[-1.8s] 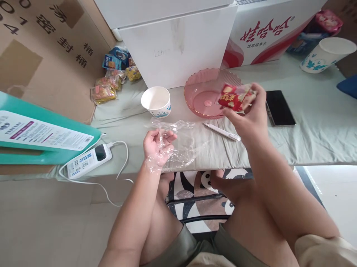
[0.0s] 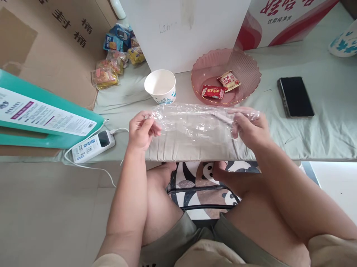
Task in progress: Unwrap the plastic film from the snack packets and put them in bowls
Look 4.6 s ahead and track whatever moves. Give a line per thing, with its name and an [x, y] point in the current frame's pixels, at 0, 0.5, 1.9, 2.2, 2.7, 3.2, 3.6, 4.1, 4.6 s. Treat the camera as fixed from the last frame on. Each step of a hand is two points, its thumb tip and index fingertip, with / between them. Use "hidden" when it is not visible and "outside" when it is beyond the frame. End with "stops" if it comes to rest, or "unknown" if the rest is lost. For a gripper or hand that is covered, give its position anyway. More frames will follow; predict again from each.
clear plastic film: [198, 125] [192, 138] [185, 136] [186, 140] [186, 142] [195, 134] [198, 132] [199, 140] [195, 136]
left hand: [156, 116]/[153, 118] [153, 119]/[149, 121] [157, 128]/[149, 117] [156, 116]/[155, 120] [165, 135]/[151, 133] [170, 118]/[178, 116] [187, 129]/[188, 126] [178, 138]/[187, 136] [190, 133]/[186, 127]
right hand: [231, 113]/[226, 118] [235, 128]/[231, 135] [224, 145]/[219, 147] [224, 154]/[220, 159] [211, 139]/[209, 125] [204, 132]/[209, 132] [212, 125]/[208, 121] [212, 123]/[211, 120] [206, 127]/[210, 127]

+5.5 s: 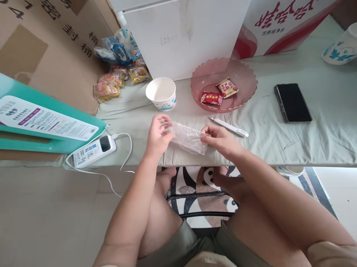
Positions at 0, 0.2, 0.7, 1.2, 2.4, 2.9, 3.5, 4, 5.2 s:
clear plastic film: [187, 138] [193, 138] [180, 123] hidden hidden hidden hidden hidden hidden
yellow and pink snack packets: [107, 90] [107, 90] [107, 90] [107, 90] hidden [163, 122] [179, 128] hidden [182, 129]
clear plastic film: hidden hidden hidden hidden hidden [163, 123] [174, 129] hidden [179, 129]
film-wrapped yellow and pink snack bundle: [110, 80] [110, 80] [110, 80] [110, 80] hidden [191, 110] stops
white utility knife: [230, 128] [230, 128] [230, 128] [230, 128] [230, 128] [230, 128] [229, 128] [221, 127] [234, 125]
left hand: [174, 132]/[168, 123] [189, 138]/[185, 130] [158, 123]/[159, 120] [135, 122]/[135, 126] [134, 117]/[137, 123] [162, 119]/[156, 111] [171, 114]/[184, 111] unknown
right hand: [199, 137]/[203, 133] [197, 135]/[202, 136] [184, 125]/[192, 123] [158, 101]/[159, 104] unknown

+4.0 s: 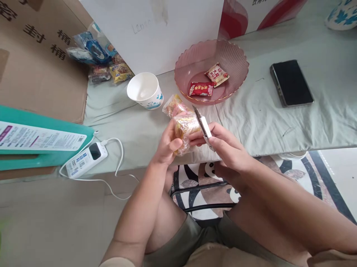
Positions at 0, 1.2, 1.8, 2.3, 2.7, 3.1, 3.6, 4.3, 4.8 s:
yellow and pink snack packets: hidden [166, 131] [189, 134] [198, 133] [198, 133] [197, 129] [197, 129] [199, 141] [200, 137]
clear plastic film: hidden [165, 130] [187, 133] [179, 129] [182, 136] [178, 137] [194, 136] [199, 152] [190, 151]
white utility knife: [204, 126] [226, 118] [233, 121] stops
right hand: [206, 136]/[201, 139] [232, 123]/[229, 120] [208, 136]/[201, 137] [219, 126]/[212, 128] [225, 126]/[223, 128] [236, 121]/[231, 114] [222, 140]/[218, 145] [212, 140]/[207, 129] [197, 150]/[200, 124]

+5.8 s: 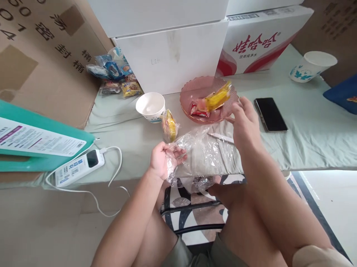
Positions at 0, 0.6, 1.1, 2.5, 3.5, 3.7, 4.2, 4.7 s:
yellow and pink snack packets: [216, 98] [210, 104] stops
clear plastic film: [202, 154] [196, 157] [194, 152] [190, 146] [208, 138] [204, 144] [201, 138] [192, 144]
left hand: [170, 148]/[168, 151] [156, 133]/[167, 141] [157, 136]/[158, 140] [153, 132]/[152, 135] [171, 153]/[174, 156] [169, 142]/[173, 145] [161, 144]/[164, 144] [146, 134]/[149, 135]
right hand: [231, 107]/[230, 100] [215, 139]/[216, 150] [231, 135]/[224, 142] [224, 130]/[223, 135] [238, 122]/[242, 129] [228, 125]/[232, 132] [233, 130]/[232, 135] [217, 141]/[221, 140]

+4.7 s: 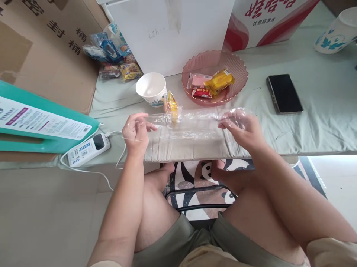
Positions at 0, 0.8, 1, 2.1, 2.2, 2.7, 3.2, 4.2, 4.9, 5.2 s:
clear plastic film: [192, 126] [195, 133] [192, 133] [188, 129] [188, 129] [186, 129] [181, 145] [184, 114] [190, 135] [194, 145]
left hand: [144, 114]/[148, 117] [156, 126]/[151, 125] [154, 124]/[151, 122] [153, 122]/[152, 119] [153, 123]/[152, 119] [149, 119]/[147, 118] [155, 143]/[156, 131] [181, 139]/[190, 123] [183, 134]/[184, 128] [182, 132]/[179, 134]
right hand: [220, 121]/[224, 120] [228, 113]/[235, 112] [226, 117]/[232, 118] [227, 117]/[229, 110] [225, 118]/[231, 108] [217, 132]/[221, 111] [210, 136]/[209, 117] [198, 137]/[207, 139] [202, 130]/[200, 129] [209, 129]/[209, 132]

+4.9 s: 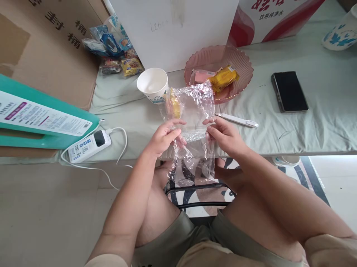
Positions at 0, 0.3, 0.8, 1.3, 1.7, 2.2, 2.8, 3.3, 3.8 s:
clear plastic film: [192, 132] [196, 142] [192, 136] [195, 128] [196, 139] [194, 132] [198, 129] [152, 66] hidden
left hand: [184, 131]/[186, 125] [184, 129]/[181, 131] [181, 129]/[173, 118] [189, 125]/[186, 124] [182, 130]/[180, 128] [181, 130]/[180, 121] [196, 132]/[196, 128] [148, 76]/[148, 69] [154, 89]/[157, 84]
right hand: [204, 128]/[203, 126] [212, 126]/[211, 130] [203, 132]/[205, 129] [204, 130]/[205, 130] [211, 129]/[208, 128] [200, 135]/[203, 128] [205, 128]/[199, 130] [205, 125]/[204, 130] [203, 126]/[202, 132]

